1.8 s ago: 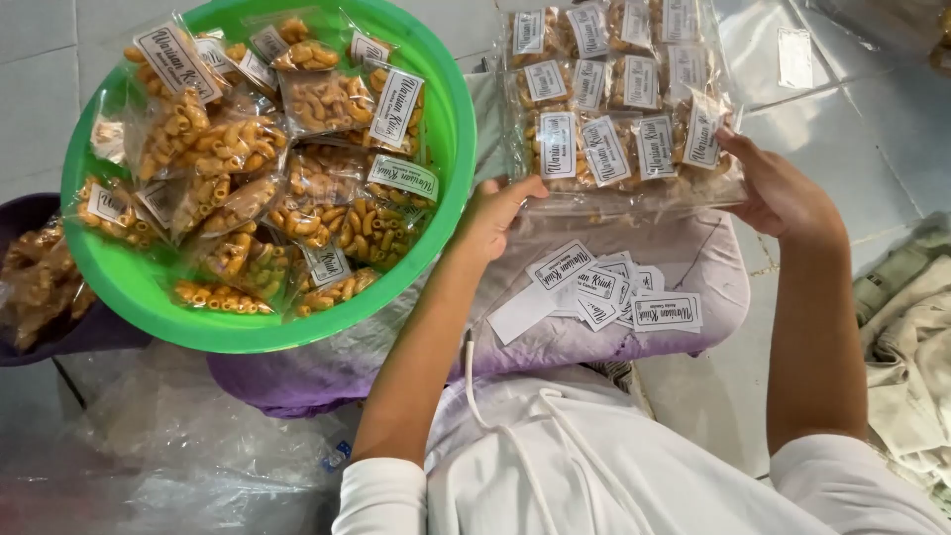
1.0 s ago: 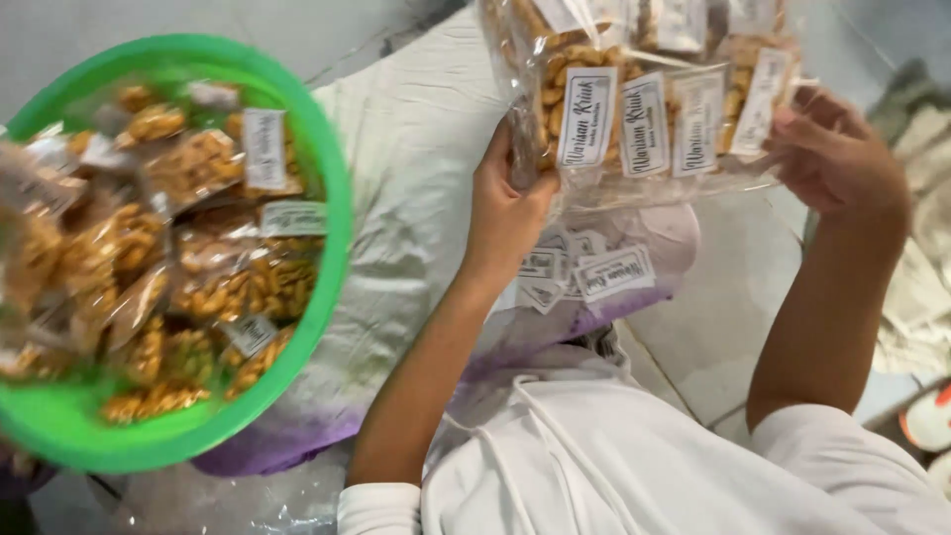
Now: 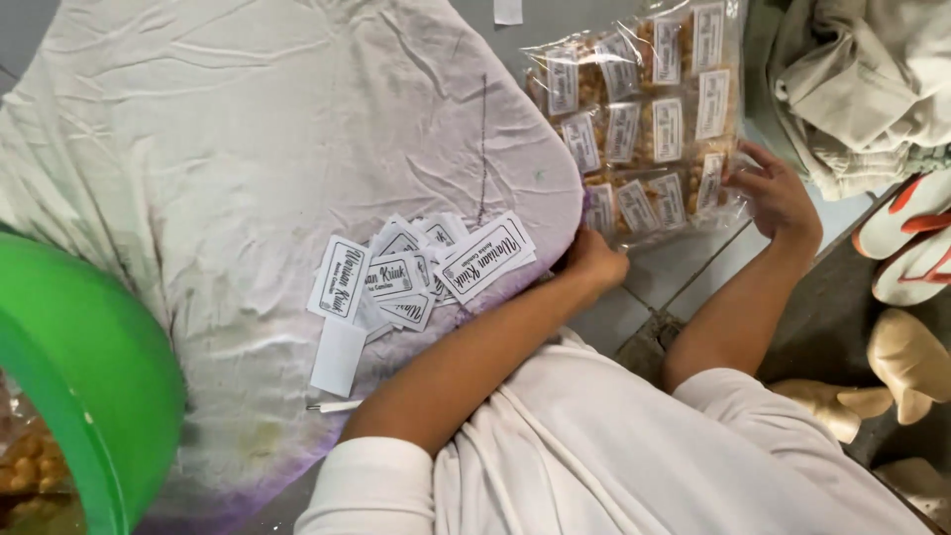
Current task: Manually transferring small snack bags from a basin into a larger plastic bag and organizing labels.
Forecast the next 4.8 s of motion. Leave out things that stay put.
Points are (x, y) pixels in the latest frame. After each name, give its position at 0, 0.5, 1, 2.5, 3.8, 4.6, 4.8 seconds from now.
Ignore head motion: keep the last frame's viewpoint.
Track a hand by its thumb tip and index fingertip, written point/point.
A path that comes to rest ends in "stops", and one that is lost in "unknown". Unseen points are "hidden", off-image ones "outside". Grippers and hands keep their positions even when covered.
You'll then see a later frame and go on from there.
large plastic bag full of snack packets: (639, 126) (609, 223) stops
large clear plastic bag: hidden hidden hidden outside outside (213, 189) (238, 173)
left hand: (621, 260)/(597, 250) (645, 383)/(650, 377) outside outside (273, 438)/(204, 454) (403, 314)/(348, 304) (355, 322)/(354, 310)
right hand: (735, 181)/(734, 142) (788, 91)/(811, 21) (551, 114)/(491, 101) (356, 360)/(270, 302) outside (414, 314)/(371, 236) (415, 287)/(361, 237)

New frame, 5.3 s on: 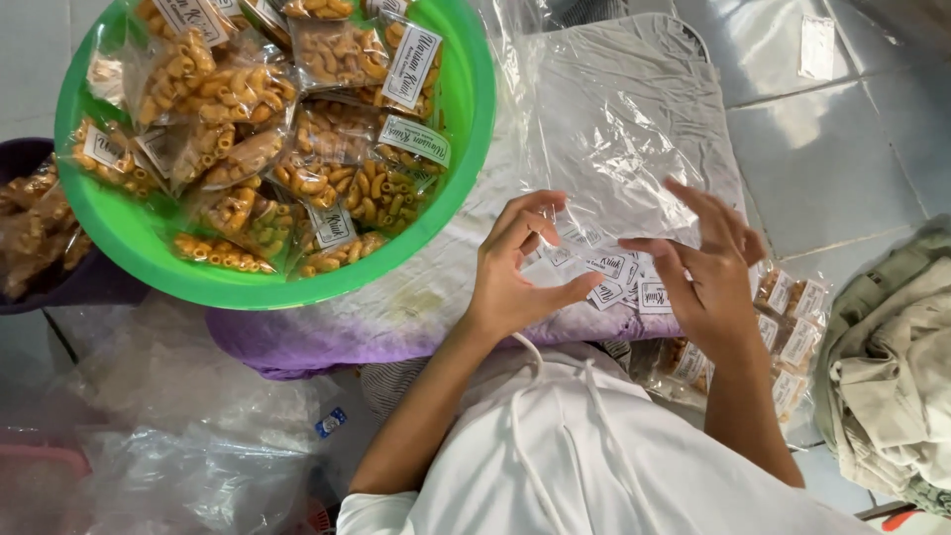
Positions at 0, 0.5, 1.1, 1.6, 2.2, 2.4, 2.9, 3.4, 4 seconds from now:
large clear plastic bag: (602, 149) (600, 146) (726, 151) (622, 171) (612, 161) (614, 158) (637, 175) (612, 187) (588, 186)
left hand: (597, 270)/(560, 247) (559, 277)/(546, 280) (651, 283)/(623, 187) (578, 274)/(550, 214) (563, 269)/(569, 230) (561, 262)/(530, 214) (539, 244)/(535, 202) (556, 272)/(563, 241) (554, 267)/(558, 245)
right hand: (648, 248)/(623, 246) (594, 246)/(611, 196) (747, 180)/(886, 146) (674, 229)/(678, 234) (682, 221)/(686, 209) (705, 238)/(706, 206) (739, 233)/(740, 202) (476, 181)/(470, 144) unknown

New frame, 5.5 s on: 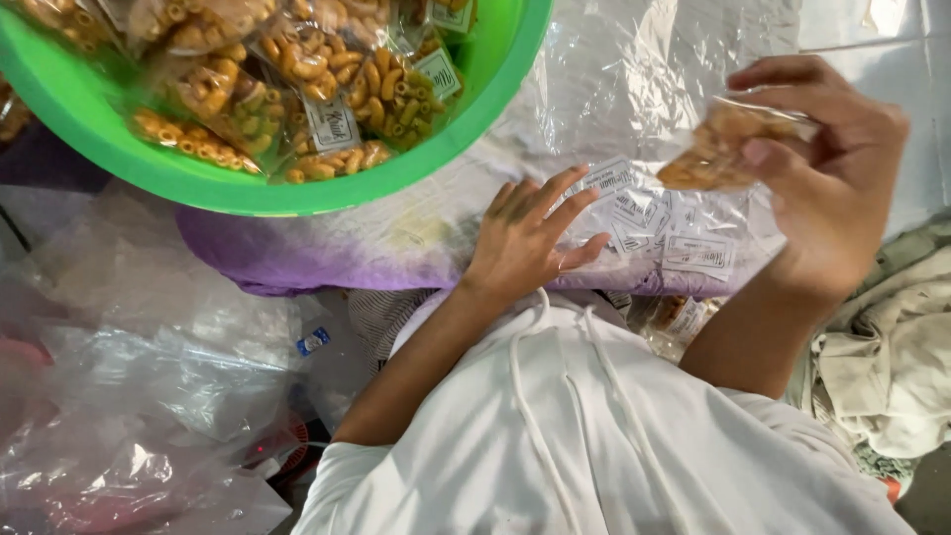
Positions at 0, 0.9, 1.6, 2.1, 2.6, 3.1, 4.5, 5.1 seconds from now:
large clear plastic bag: (661, 134) (721, 145) (715, 150) (697, 148) (701, 151) (703, 151) (693, 142) (691, 138)
small labeled macaroni snack packet: (739, 146) (684, 175) (641, 137) (618, 128) (616, 127) (630, 143) (610, 34) outside
left hand: (602, 230)/(589, 190) (654, 251)/(678, 224) (641, 276)/(674, 250) (643, 275)/(672, 256) (645, 277)/(671, 257) (640, 275)/(667, 256) (633, 279)/(673, 303) (626, 278)/(687, 280)
right hand: (747, 141)/(746, 84) (677, 224)/(687, 218) (632, 220)/(637, 159) (612, 176)/(634, 110) (669, 156)/(650, 131) (683, 148)/(688, 130) (630, 72)/(630, 52) (647, 35)/(645, 30)

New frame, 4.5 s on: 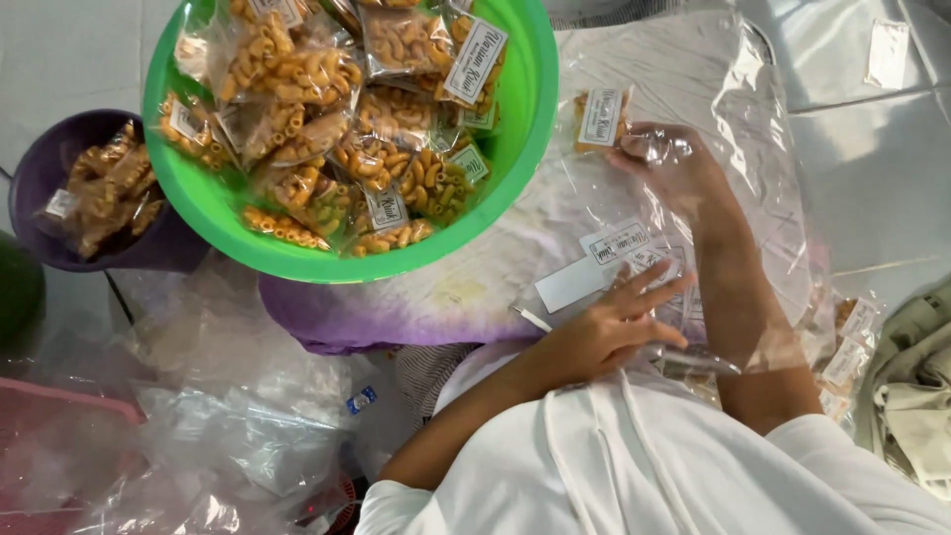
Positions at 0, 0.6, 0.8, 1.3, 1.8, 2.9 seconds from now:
large clear plastic bag: (684, 201) (678, 198) (680, 201) (674, 205) (688, 225) (696, 206)
small labeled macaroni snack packet: (600, 119) (605, 77) (575, 106) (579, 92) (580, 122) (585, 107)
left hand: (642, 326)/(682, 346) (632, 325)/(689, 324) (627, 337)/(682, 335) (613, 366)/(674, 353) (611, 355)/(670, 370) (606, 344)/(647, 317)
right hand: (623, 146)/(623, 129) (632, 117)/(630, 114) (598, 115)/(596, 112) (618, 108)/(620, 94) (610, 138)/(619, 120) (649, 280)/(638, 226)

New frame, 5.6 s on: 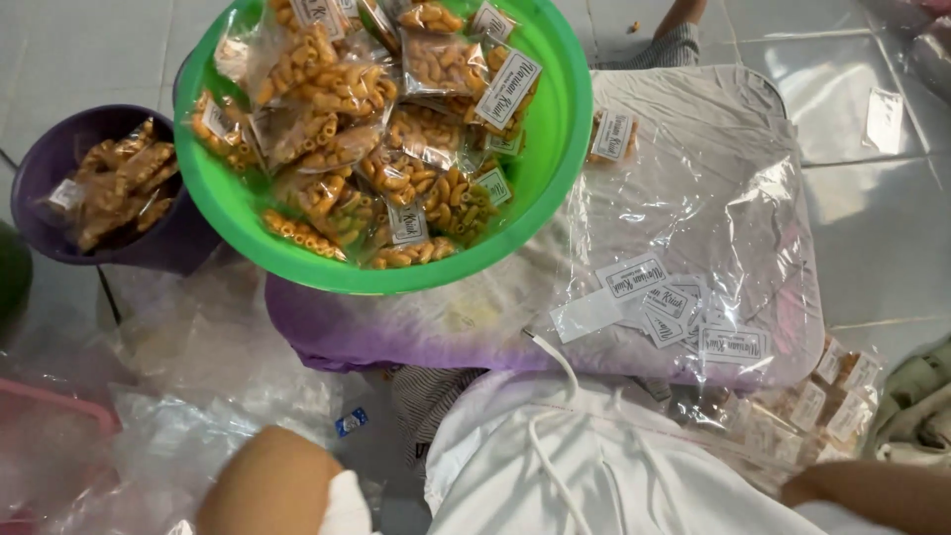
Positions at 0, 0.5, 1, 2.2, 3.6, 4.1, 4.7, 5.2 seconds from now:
large clear plastic bag: (691, 253) (691, 253) (691, 253) (711, 246) (698, 256) (700, 257) (699, 253) (707, 247)
small labeled macaroni snack packet: (501, 91) (497, 92) (623, 229) (715, 437) (656, 225) (679, 175) (655, 136) (673, 147)

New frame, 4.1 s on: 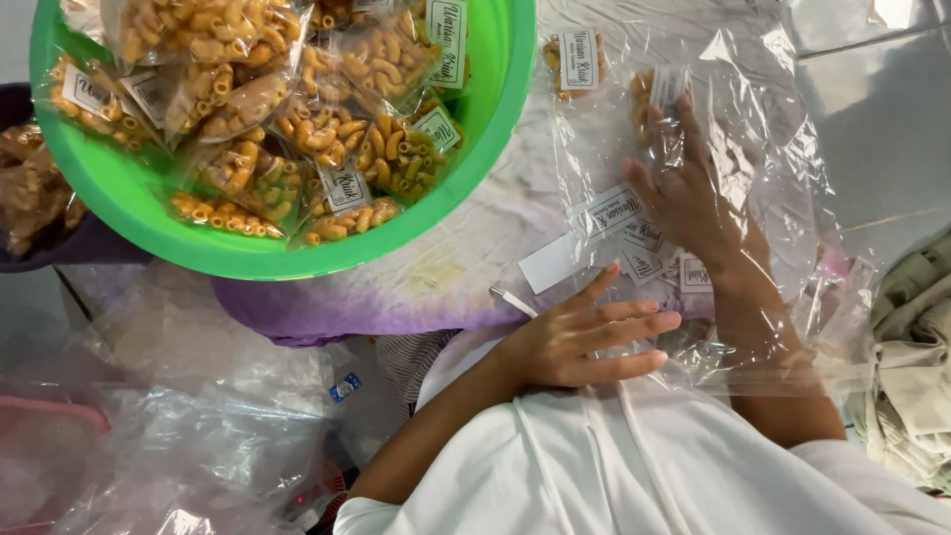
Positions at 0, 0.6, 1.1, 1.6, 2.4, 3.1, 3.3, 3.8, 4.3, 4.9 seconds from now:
large clear plastic bag: (691, 193) (689, 189) (694, 190) (714, 198) (714, 198) (714, 198) (714, 198) (714, 198) (694, 193) (725, 192)
small labeled macaroni snack packet: (661, 98) (631, 50) (652, 63) stops
small labeled macaroni snack packet: (386, 61) (386, 61) (386, 61) (386, 61) (381, 41) (683, 340) (661, 368) (671, 307) (775, 295) (745, 486)
left hand: (640, 361)/(662, 358) (636, 358)/(653, 355) (549, 404)/(590, 335) (387, 68)/(352, 34) (394, 85)/(378, 49) (557, 242)/(595, 259) (638, 386)/(662, 400) (606, 371)/(597, 296) (619, 387)/(636, 348) (651, 316)/(661, 300)
right hand: (629, 165)/(642, 142) (623, 122)/(628, 64) (761, 438)/(710, 354) (857, 455)/(865, 455) (824, 408)/(805, 391) (849, 469)/(791, 270) (664, 394)/(640, 269) (677, 335)/(684, 235) (786, 321)/(793, 228) (776, 468)/(752, 457)

